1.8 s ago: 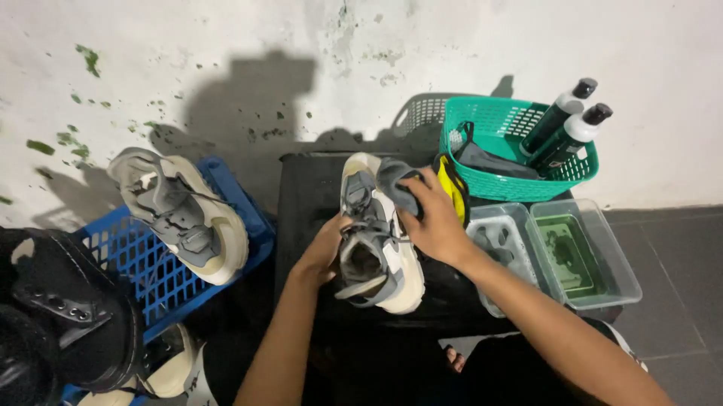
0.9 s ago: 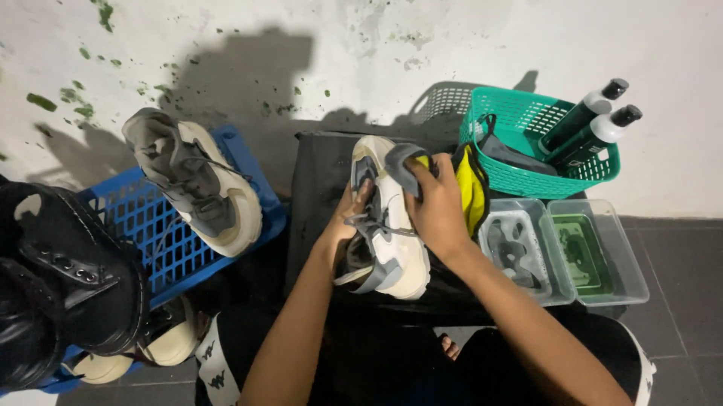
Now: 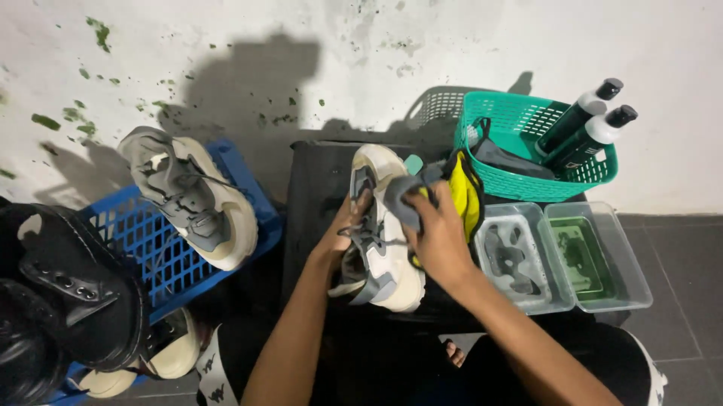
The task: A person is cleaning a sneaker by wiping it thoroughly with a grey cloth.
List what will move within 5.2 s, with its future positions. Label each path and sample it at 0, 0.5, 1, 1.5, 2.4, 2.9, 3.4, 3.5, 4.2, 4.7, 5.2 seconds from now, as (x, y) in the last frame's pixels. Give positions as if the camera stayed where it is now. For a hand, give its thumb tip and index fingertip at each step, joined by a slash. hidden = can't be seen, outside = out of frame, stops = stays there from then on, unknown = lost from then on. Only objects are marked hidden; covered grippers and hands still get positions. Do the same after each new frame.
grey cloth with yellow backing: (408, 198) (384, 129) (406, 242) (395, 175) (401, 236) (410, 140) (467, 187) (464, 183) (438, 168) (446, 153) (441, 169)
right hand: (406, 221)/(405, 195) (385, 145)/(383, 135) (402, 268)/(405, 238) (398, 195)/(385, 179) (405, 248)/(402, 236) (413, 154)/(411, 141) (463, 201)/(464, 190) (458, 197)/(461, 188) (420, 188)/(432, 168) (441, 162)/(439, 154) (433, 178)/(430, 173)

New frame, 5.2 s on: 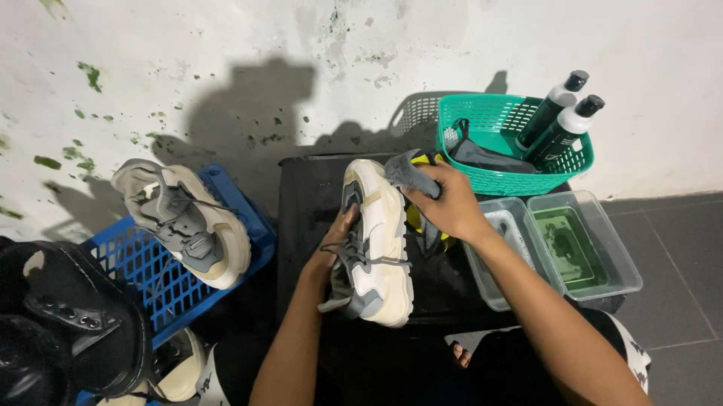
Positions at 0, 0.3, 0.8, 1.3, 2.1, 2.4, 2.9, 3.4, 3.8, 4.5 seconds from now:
grey cloth with yellow backing: (413, 178) (412, 176) (409, 178) (399, 202) (417, 193) (393, 196) (397, 197) (414, 189) (406, 192) (403, 200)
left hand: (355, 218)/(360, 199) (355, 217)/(357, 198) (350, 222)/(358, 201) (353, 223)/(359, 198) (355, 198)/(353, 196) (355, 199)/(349, 191) (373, 201)/(362, 188) (366, 205)/(359, 191) (364, 211)/(364, 195) (360, 214)/(358, 197)
right hand: (406, 187)/(403, 182) (410, 187)/(405, 171) (408, 180)/(423, 154) (395, 224)/(406, 218) (412, 209)/(412, 198) (394, 210)/(384, 201) (406, 217)/(407, 199) (424, 205)/(422, 194) (406, 211)/(410, 196) (404, 213)/(403, 212)

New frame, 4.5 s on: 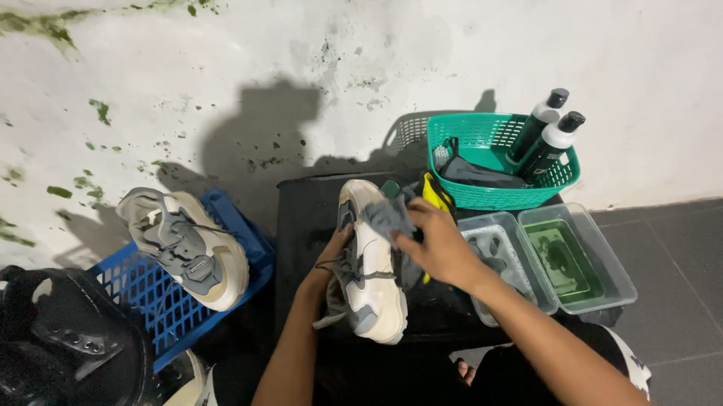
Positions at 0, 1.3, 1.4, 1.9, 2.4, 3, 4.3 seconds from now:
grey cloth with yellow backing: (392, 219) (388, 211) (390, 207) (384, 217) (383, 227) (387, 247) (391, 229)
left hand: (354, 233)/(353, 216) (367, 220)/(358, 214) (367, 216)/(355, 219) (348, 224)/(350, 218) stops
right hand: (393, 232)/(393, 231) (385, 225)/(396, 217) (391, 218)/(403, 216) (379, 235)/(389, 226) (380, 244)/(382, 237) (393, 267)/(392, 254) (394, 249)/(398, 235)

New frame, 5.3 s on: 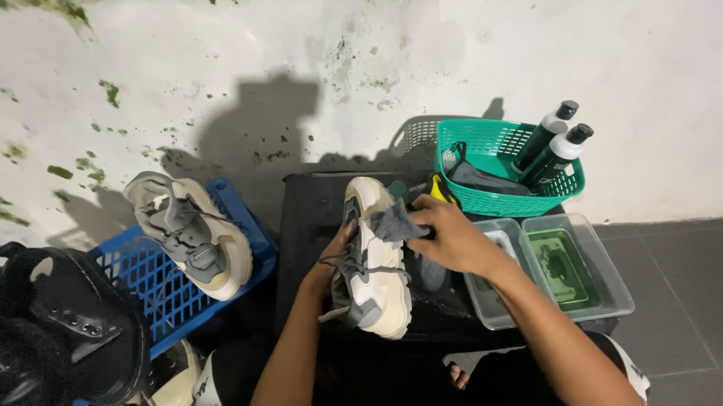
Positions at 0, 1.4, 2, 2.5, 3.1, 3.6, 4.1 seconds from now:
grey cloth with yellow backing: (400, 226) (395, 207) (398, 202) (403, 211) (407, 209) (391, 243) (388, 226)
left hand: (361, 231)/(353, 218) (373, 215)/(365, 209) (362, 239)/(364, 217) (360, 230)/(360, 215) (356, 218)/(355, 218) (345, 219)/(346, 215) (346, 224)/(350, 218)
right hand: (414, 243)/(402, 233) (398, 225)/(398, 217) (397, 218)/(393, 210) (395, 220)/(392, 212) (408, 212)/(406, 209) (402, 255)/(393, 243) (392, 245)/(385, 227)

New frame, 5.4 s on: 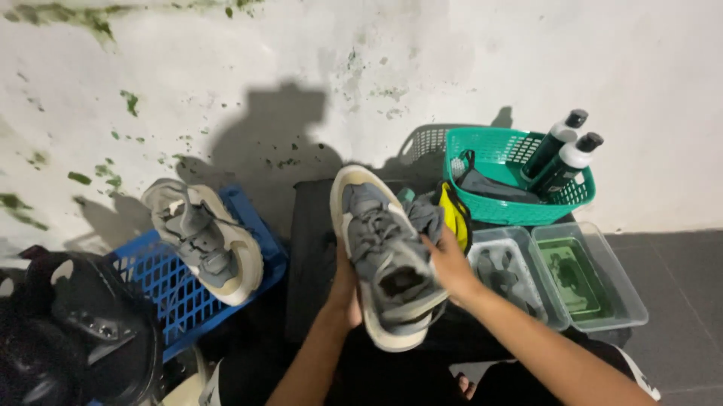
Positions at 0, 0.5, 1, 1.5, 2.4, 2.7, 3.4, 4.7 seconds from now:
grey and white sneaker: (382, 255) (384, 253) (378, 270) (387, 275) (387, 267) (389, 277) stops
grey cloth with yellow backing: (425, 218) (425, 206) (384, 239) (409, 222) (384, 293) (398, 279) (442, 195) (390, 268)
left hand: (339, 226)/(375, 238) (370, 199)/(384, 219) (371, 214)/(371, 222) (373, 220)/(375, 233) (371, 233)/(384, 235) (388, 241)/(407, 254) (413, 247)/(386, 227) (395, 234)/(396, 227)
right hand: (427, 231)/(421, 215) (415, 208)/(410, 200) (411, 243)/(396, 234) (438, 242)/(421, 223) (408, 315)/(380, 312) (421, 278)/(392, 269) (444, 212)/(438, 202) (400, 278)/(398, 284)

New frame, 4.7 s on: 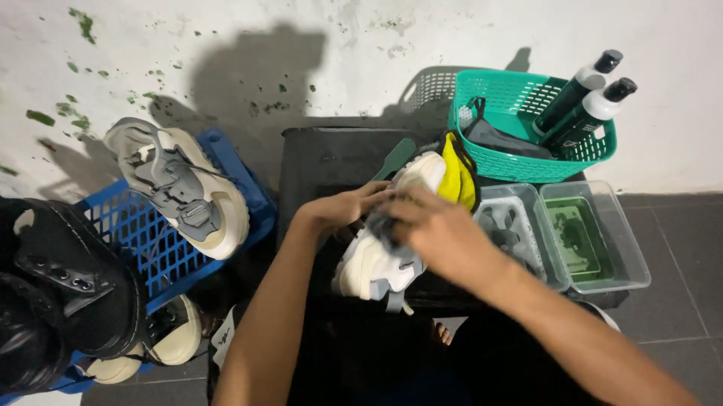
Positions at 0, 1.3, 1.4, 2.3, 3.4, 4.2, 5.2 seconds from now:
grey and white sneaker: (390, 235) (393, 229) (391, 231) (388, 234) (395, 234) (394, 212) (367, 168)
grey cloth with yellow backing: (386, 226) (398, 221) (389, 228) (402, 192) (418, 173) (473, 118) (422, 156)
left hand: (394, 189)/(394, 182) (388, 229)/(391, 184) (381, 252)/(398, 182) (375, 262)/(371, 183) (414, 211)/(390, 177) (386, 184)/(391, 182) (331, 132)/(361, 129)
right hand: (397, 237)/(395, 243) (402, 222)/(398, 224) (401, 240)/(391, 238) (416, 199)/(407, 195) (433, 185)/(427, 181) (468, 117)/(459, 120) (405, 189)/(404, 166)

